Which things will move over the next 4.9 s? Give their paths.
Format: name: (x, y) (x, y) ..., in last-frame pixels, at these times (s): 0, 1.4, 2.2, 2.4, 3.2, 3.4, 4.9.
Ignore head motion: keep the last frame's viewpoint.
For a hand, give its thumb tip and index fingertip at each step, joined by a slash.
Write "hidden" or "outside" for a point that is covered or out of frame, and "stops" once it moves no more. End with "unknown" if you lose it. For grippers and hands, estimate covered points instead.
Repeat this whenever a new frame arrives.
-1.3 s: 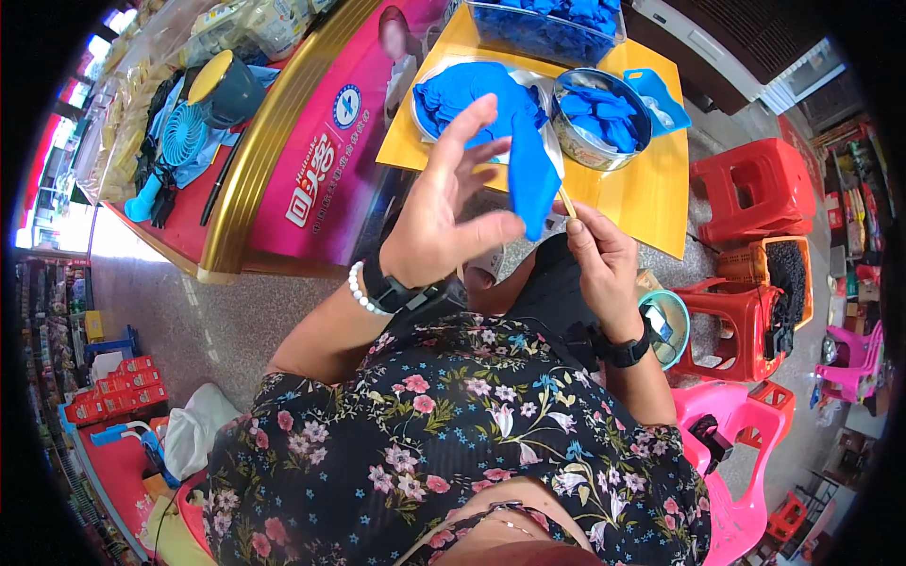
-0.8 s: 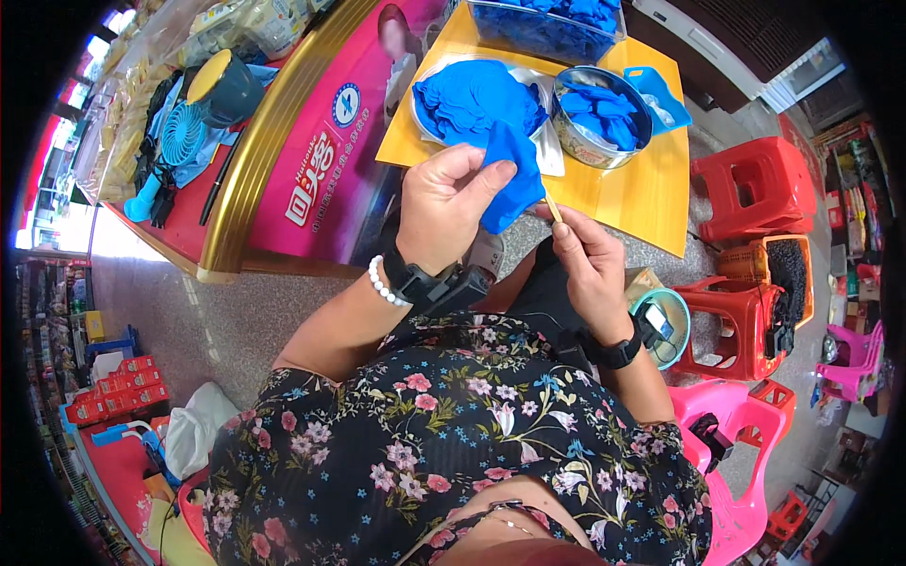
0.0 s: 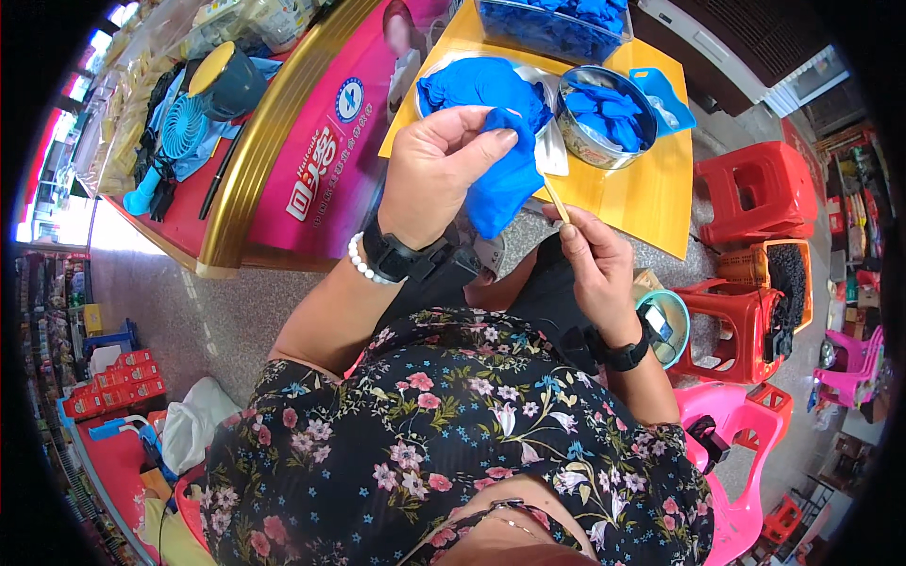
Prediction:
blue fabric piece: (505, 173) (501, 163) (558, 146) (515, 166) (530, 166) (538, 164) (534, 173)
wooden stick: (553, 195) (543, 194) (557, 197) (561, 197) (565, 212) stops
left hand: (507, 135)/(512, 121) (476, 126)/(497, 126) (456, 98)/(491, 92) (480, 93)/(509, 93) (500, 124)/(504, 115) (503, 125)/(506, 111) (525, 137)/(531, 131)
right hand: (565, 228)/(551, 211) (556, 230)/(535, 219) (581, 216)/(563, 200) (569, 221)/(557, 205) (566, 233)/(546, 222) stops

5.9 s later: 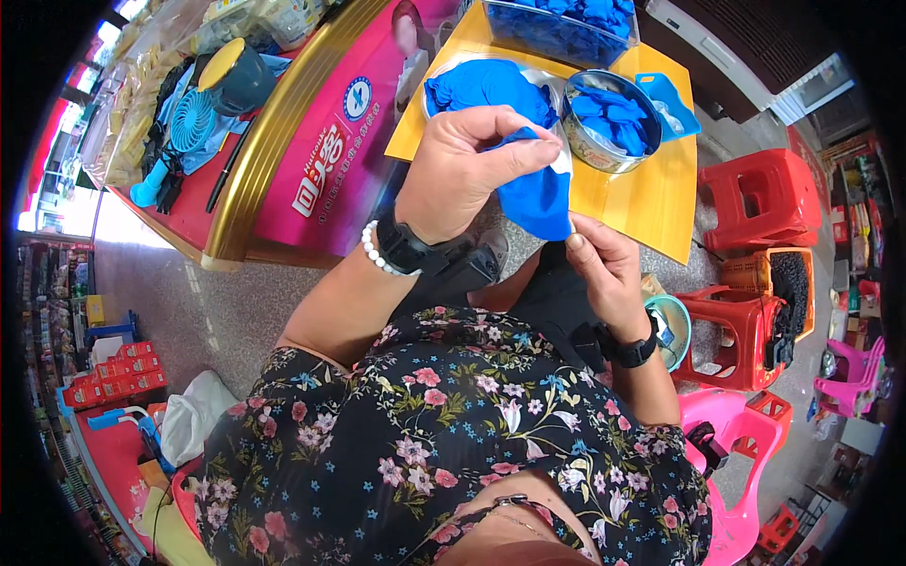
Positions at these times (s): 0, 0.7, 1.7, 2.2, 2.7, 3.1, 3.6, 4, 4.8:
blue fabric piece: (537, 190) (535, 188) (551, 168) (559, 166) (552, 174) (552, 169) (527, 170) (530, 180) (487, 165)
wooden stick: (572, 226) (572, 220) (571, 217) hidden hidden hidden (556, 216) (560, 212) (540, 198)
left hand: (543, 146)/(551, 140) (540, 146)/(534, 151) (544, 144)/(543, 146) (547, 168)/(539, 171) (544, 148)/(538, 148) (544, 146)/(542, 139) (563, 192)/(568, 184) (544, 169)/(545, 169) (481, 125)/(497, 113)

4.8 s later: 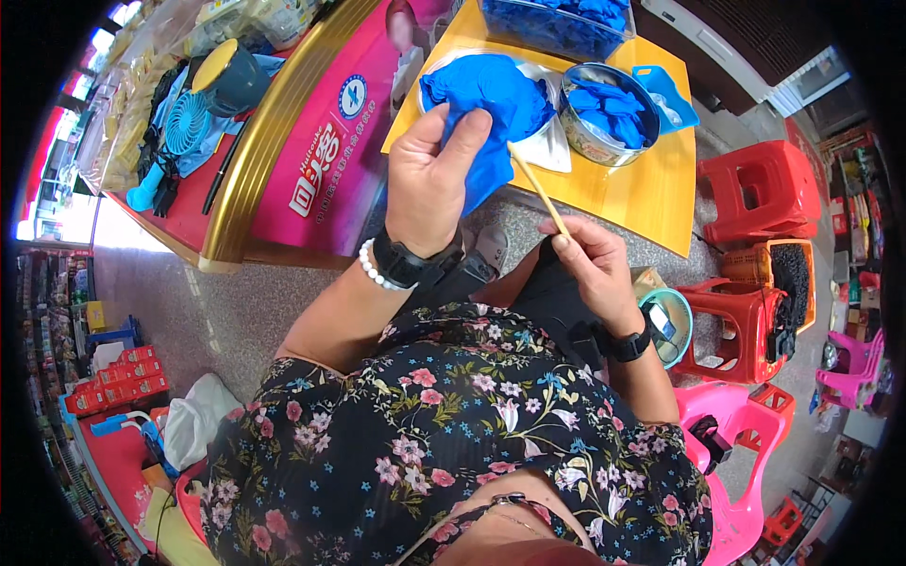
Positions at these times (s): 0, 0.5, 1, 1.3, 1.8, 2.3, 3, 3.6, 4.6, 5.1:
blue fabric piece: (484, 158) (545, 196) (549, 194) (518, 145) (523, 160) (533, 175) (550, 177) (539, 170) (525, 167) (538, 155)
wooden stick: (539, 191) (649, 122) (665, 123) (601, 147) (577, 206) (573, 218) (571, 212) (563, 206) (566, 197) (574, 200)
left hand: (478, 118)/(493, 105) (550, 178)/(553, 167) (521, 162)/(539, 159) (488, 140)/(499, 124) (512, 156)/(519, 148) (504, 148)/(531, 150) (537, 159)/(545, 155) (519, 151)/(526, 133) (539, 217)/(548, 203) (519, 157)/(509, 116)
right hand: (560, 238)/(546, 226) (590, 180)/(588, 170) (603, 168)/(601, 168) (619, 210)/(599, 206) (607, 243)/(602, 227) (585, 240)/(572, 222) (582, 236)/(564, 227) (576, 239)/(558, 233) (581, 229)/(567, 227) (590, 227)/(577, 213)

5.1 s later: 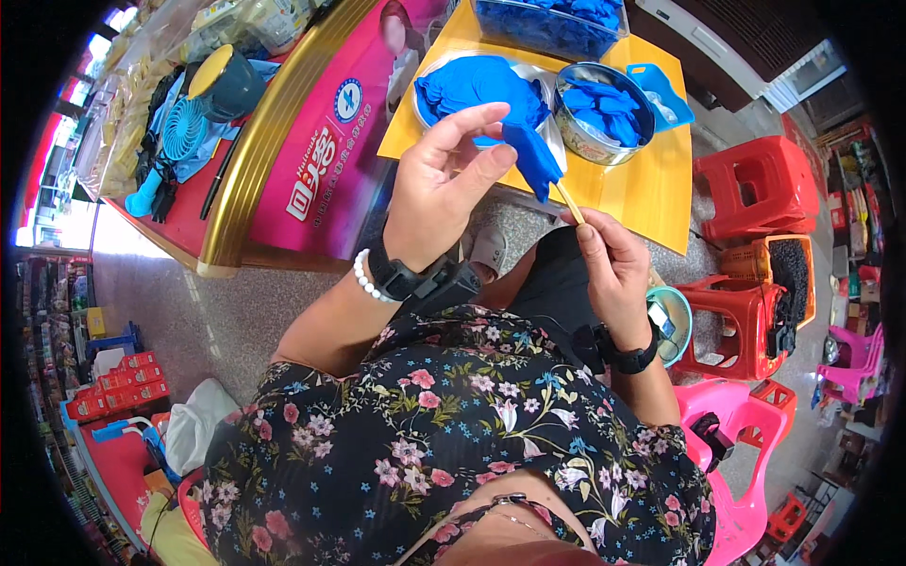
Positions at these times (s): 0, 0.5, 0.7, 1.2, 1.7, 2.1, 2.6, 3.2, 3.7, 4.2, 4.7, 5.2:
blue fabric piece: (531, 156) (533, 171) (518, 182) (529, 178) (526, 178) (508, 163) (502, 171) (520, 164) (521, 161) (530, 161) (531, 165) (523, 172)
wooden stick: (568, 200) (568, 204) (555, 212) (561, 210) (561, 208) (550, 197) (537, 210) (553, 203) (562, 198) (560, 199) (559, 207) (550, 204)
left hand: (511, 159)/(501, 117) (522, 156)/(508, 151) (522, 155)/(519, 140) (526, 154)/(522, 155) (527, 165)/(532, 164) (479, 128)/(497, 124) (513, 142)/(514, 131) (518, 158)/(523, 149) (535, 168)/(532, 153) (521, 154)/(531, 151) (510, 139)/(510, 117) (507, 151)/(502, 146)
right hand: (584, 226)/(571, 213) (580, 228)/(561, 219) (569, 234)/(552, 227) (569, 232)/(548, 221) (568, 223)/(553, 214) (562, 225)/(541, 223) (557, 234)/(543, 231) (561, 231)/(544, 226) (572, 224)/(555, 217) (573, 224)/(551, 223) (567, 227)/(550, 219) (559, 226)/(542, 217)

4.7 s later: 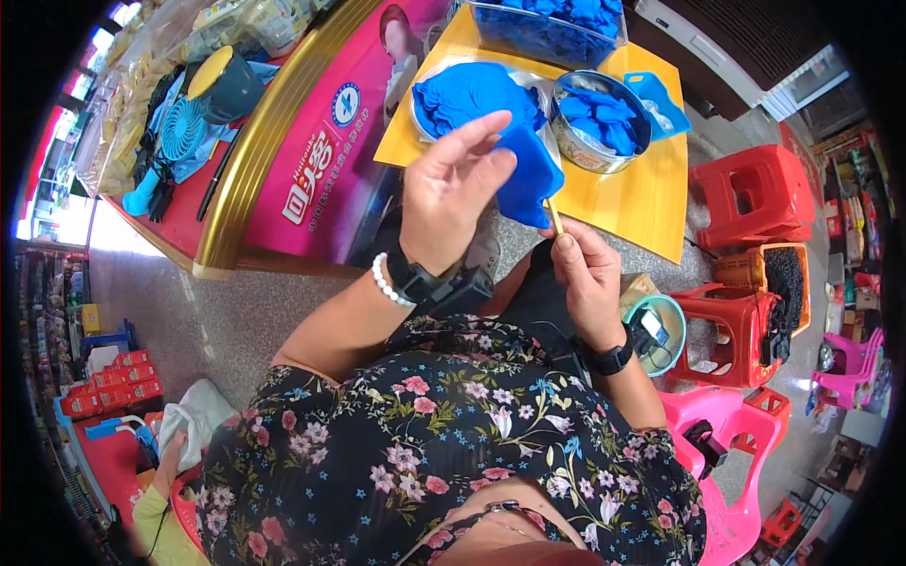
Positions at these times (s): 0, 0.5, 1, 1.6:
blue fabric piece: (527, 174) (518, 182) (492, 197) (504, 219)
wooden stick: (553, 216) (544, 214) (545, 214) (521, 239)
left hand: (506, 149)/(506, 126) (502, 160)/(498, 155) (510, 160)/(508, 165) (539, 199)/(531, 198)
right hand: (561, 237)/(544, 229) (553, 235)/(536, 226) (569, 231)/(565, 224) (559, 249)/(554, 240)

